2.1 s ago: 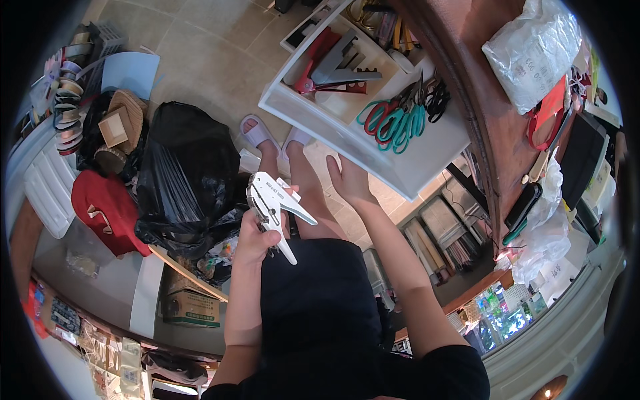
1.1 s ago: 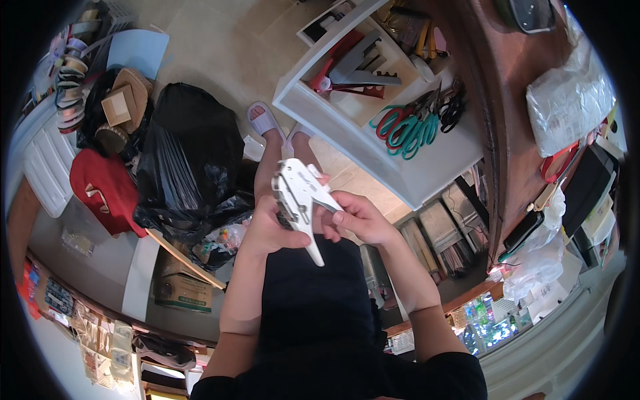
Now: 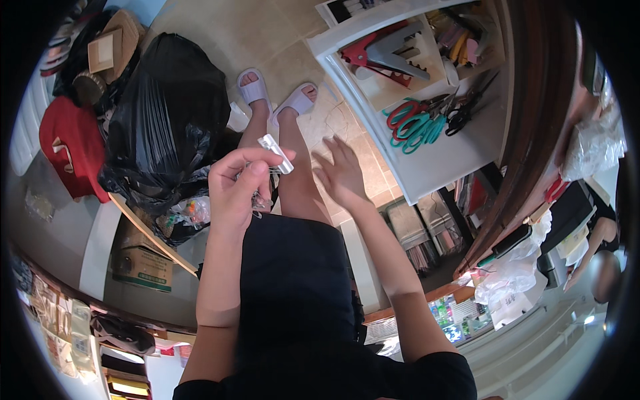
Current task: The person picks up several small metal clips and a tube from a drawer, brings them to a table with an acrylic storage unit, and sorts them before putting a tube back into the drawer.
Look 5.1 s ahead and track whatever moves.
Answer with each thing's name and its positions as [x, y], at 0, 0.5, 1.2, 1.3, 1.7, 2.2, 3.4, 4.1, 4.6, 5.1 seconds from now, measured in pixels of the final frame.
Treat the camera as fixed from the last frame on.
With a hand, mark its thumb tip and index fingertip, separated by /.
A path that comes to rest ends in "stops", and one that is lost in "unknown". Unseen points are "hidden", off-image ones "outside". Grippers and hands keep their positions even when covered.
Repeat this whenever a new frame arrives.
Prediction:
bunch of safety pins: [259, 203] [262, 206] [274, 192] [272, 185] [287, 150] [348, 130] [346, 109] [367, 56] [368, 35] [385, 71]
small white staple box: [276, 154] [275, 161] [298, 155] [297, 153] [287, 117] [280, 133] hidden hidden hidden hidden
white plastic drawer with scissors and tools: [412, 102] [416, 89] [485, 59] [490, 60] [479, 57] stops
left hand: [260, 164]/[275, 163] [263, 169]/[277, 166] [275, 161]/[301, 156] [263, 153]/[302, 153] [263, 138]/[289, 117] [284, 144]/[283, 137] [308, 140]/[311, 139] [275, 145]/[279, 146] [279, 153]/[283, 153] [302, 144]/[304, 145]
right hand: [323, 167]/[322, 150] [345, 121]/[349, 93] [460, 43]/[463, 32] [467, 40]/[469, 32] [320, 129]/[301, 119] [360, 116]/[346, 115] [367, 93]/[339, 83] [365, 51]/[369, 43] [370, 30]/[370, 26] [385, 65]/[387, 60]

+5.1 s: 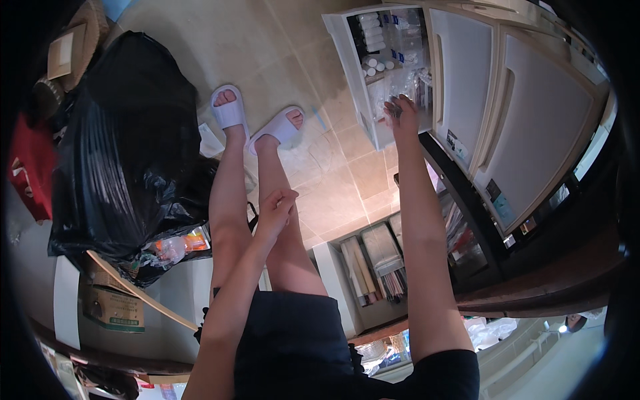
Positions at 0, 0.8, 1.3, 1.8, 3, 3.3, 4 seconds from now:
bunch of safety pins: [394, 108] [408, 79] [429, 97] [360, 123] [390, 355] [402, 342] [346, 254]
small white staple box: hidden hidden hidden hidden [284, 342] [287, 326] [273, 274]
white plastic drawer with tape rolls: [462, 88] [462, 88] [461, 91] [425, 108] [497, 175] [497, 175] [415, 120]
left hand: [293, 196]/[295, 198] [306, 187]/[311, 186] [306, 185]/[309, 185] [305, 186]/[308, 186] [316, 328]/[303, 307] [320, 307]/[308, 291] [305, 256]/[305, 246]
right hand: [396, 101]/[398, 94] [418, 67]/[415, 63] [444, 93]/[441, 80] [378, 119]/[368, 102] [413, 353]/[438, 293] [375, 311]/[393, 306] [368, 153]/[370, 140]

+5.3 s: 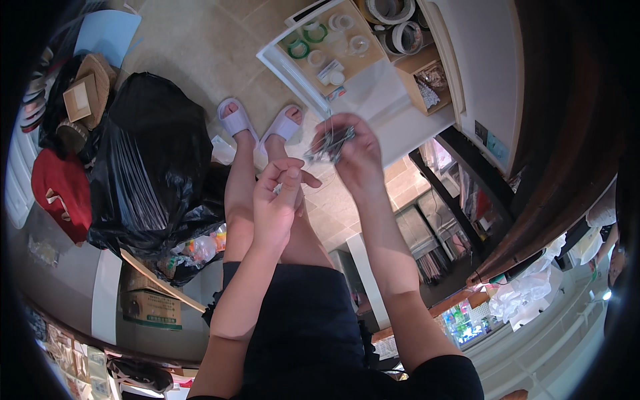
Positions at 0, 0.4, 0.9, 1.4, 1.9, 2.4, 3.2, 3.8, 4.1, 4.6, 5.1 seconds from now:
bunch of safety pins: [331, 142] [400, 21] [394, 6] [387, 2] [387, 2] [387, 2] hidden hidden hidden hidden hidden
small white staple box: hidden hidden [282, 194] [290, 184] [290, 177] [292, 174] [303, 194] [314, 191] [366, 182] [468, 87] hidden
white plastic drawer with scissors and tools: [482, 75] [482, 75] [482, 75] [482, 75] [482, 75] [482, 75] [482, 75] [458, 93] [436, 97] stops
white plastic drawer with tape rolls: [365, 78] [365, 78] [365, 78] [365, 78] [365, 78] [366, 66] [404, 25] hidden hidden hidden hidden
left hand: [295, 168]/[303, 167] [299, 180]/[303, 179] [301, 183]/[304, 178] [278, 167]/[301, 156] [286, 171]/[306, 150] [290, 171]/[306, 165] [304, 192]/[316, 192] [324, 199]/[328, 186] [358, 197]/[363, 180] [397, 208]/[397, 152] [343, 238]/[342, 210]
right hand: [349, 141]/[334, 118] [415, 25]/[411, 22] [395, 19]/[401, 13] [377, 37]/[374, 24] [296, 124]/[290, 107] [304, 110]/[305, 88] [417, 52]/[422, 41] [420, 97]/[415, 86] [373, 142]/[361, 136] [479, 105]/[476, 98] [446, 126]/[444, 120]

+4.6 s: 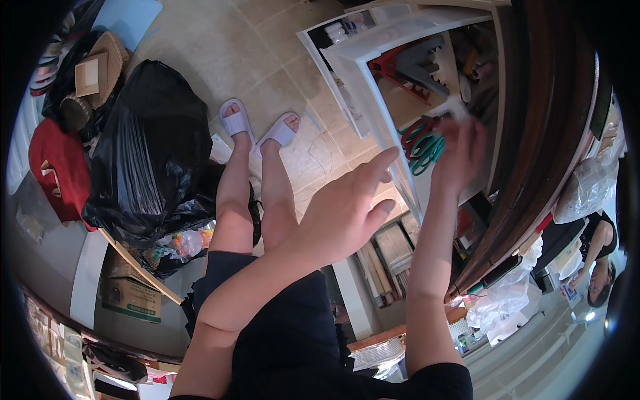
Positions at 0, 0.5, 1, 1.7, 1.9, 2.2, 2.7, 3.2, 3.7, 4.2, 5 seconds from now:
white plastic drawer with scissors and tools: [425, 112] [425, 112] [396, 116] hidden hidden hidden hidden hidden hidden hidden hidden
left hand: [385, 205]/[389, 156] [333, 234]/[334, 208] [233, 282]/[226, 262] [111, 208]/[113, 186] unknown
right hand: [464, 124]/[462, 118] [433, 140]/[432, 135] [357, 117]/[370, 90] [388, 129]/[391, 109] unknown

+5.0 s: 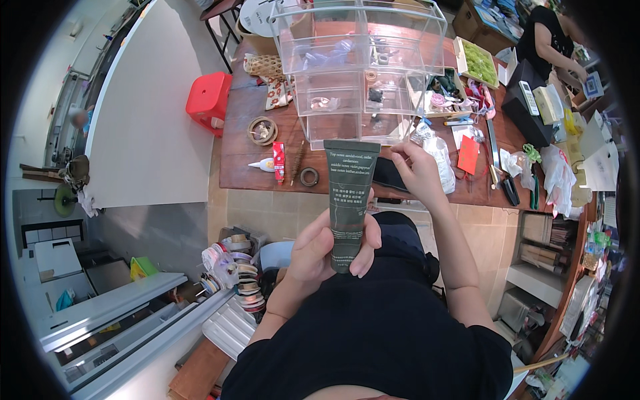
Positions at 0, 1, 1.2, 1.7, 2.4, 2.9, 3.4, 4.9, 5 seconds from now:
dark green cream tube: [349, 203] [327, 180] [312, 178] [229, 173] [246, 164] stops
small black sealant tube: hidden hidden hidden hidden [379, 156] [341, 177] [340, 185] [310, 198] [310, 198]
left hand: [325, 231]/[368, 184] [303, 199]/[346, 165] [284, 199]/[322, 160] [237, 178]/[226, 173] [270, 169]/[269, 162] [347, 183]/[351, 173] [333, 194]/[348, 179] [326, 200]/[327, 197] [328, 198]/[329, 196]
right hand: [396, 155]/[395, 152] [392, 156]/[392, 150] [392, 155]/[393, 148] [377, 119]/[376, 109] [394, 165]/[394, 161] [359, 191]/[357, 185] [367, 203]/[357, 222] [377, 82]/[377, 77] [380, 86]/[380, 80]

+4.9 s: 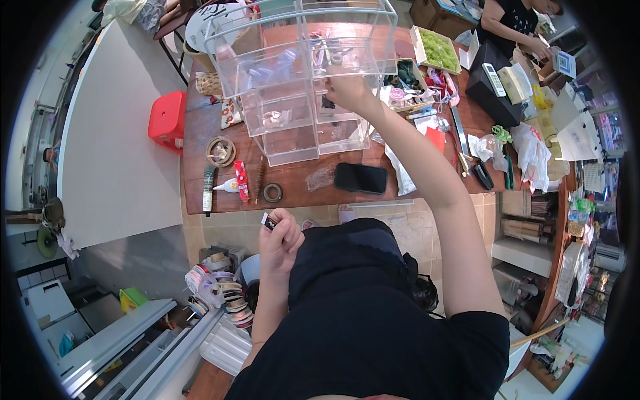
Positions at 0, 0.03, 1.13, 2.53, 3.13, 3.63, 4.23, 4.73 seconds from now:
small black sealant tube: [270, 222] [270, 222] [288, 207] [298, 236] [288, 232] [291, 225] [279, 240] [270, 247]
small pink ribbon roll: hidden hidden [307, 185] [310, 240] hidden hidden [295, 231] [283, 238]
left hand: [286, 221]/[287, 218] [288, 219]/[289, 217] [306, 192]/[308, 192] [315, 244]/[317, 236] [304, 222]/[315, 224] [305, 214]/[317, 207] [289, 227]/[298, 221] [281, 236]/[287, 228]
right hand: [328, 86]/[328, 81] [331, 91]/[330, 84] [332, 200]/[336, 191] [322, 251]/[311, 235] [321, 230]/[316, 218] [324, 228]/[317, 214] [343, 137]/[339, 131] [344, 141]/[341, 139]

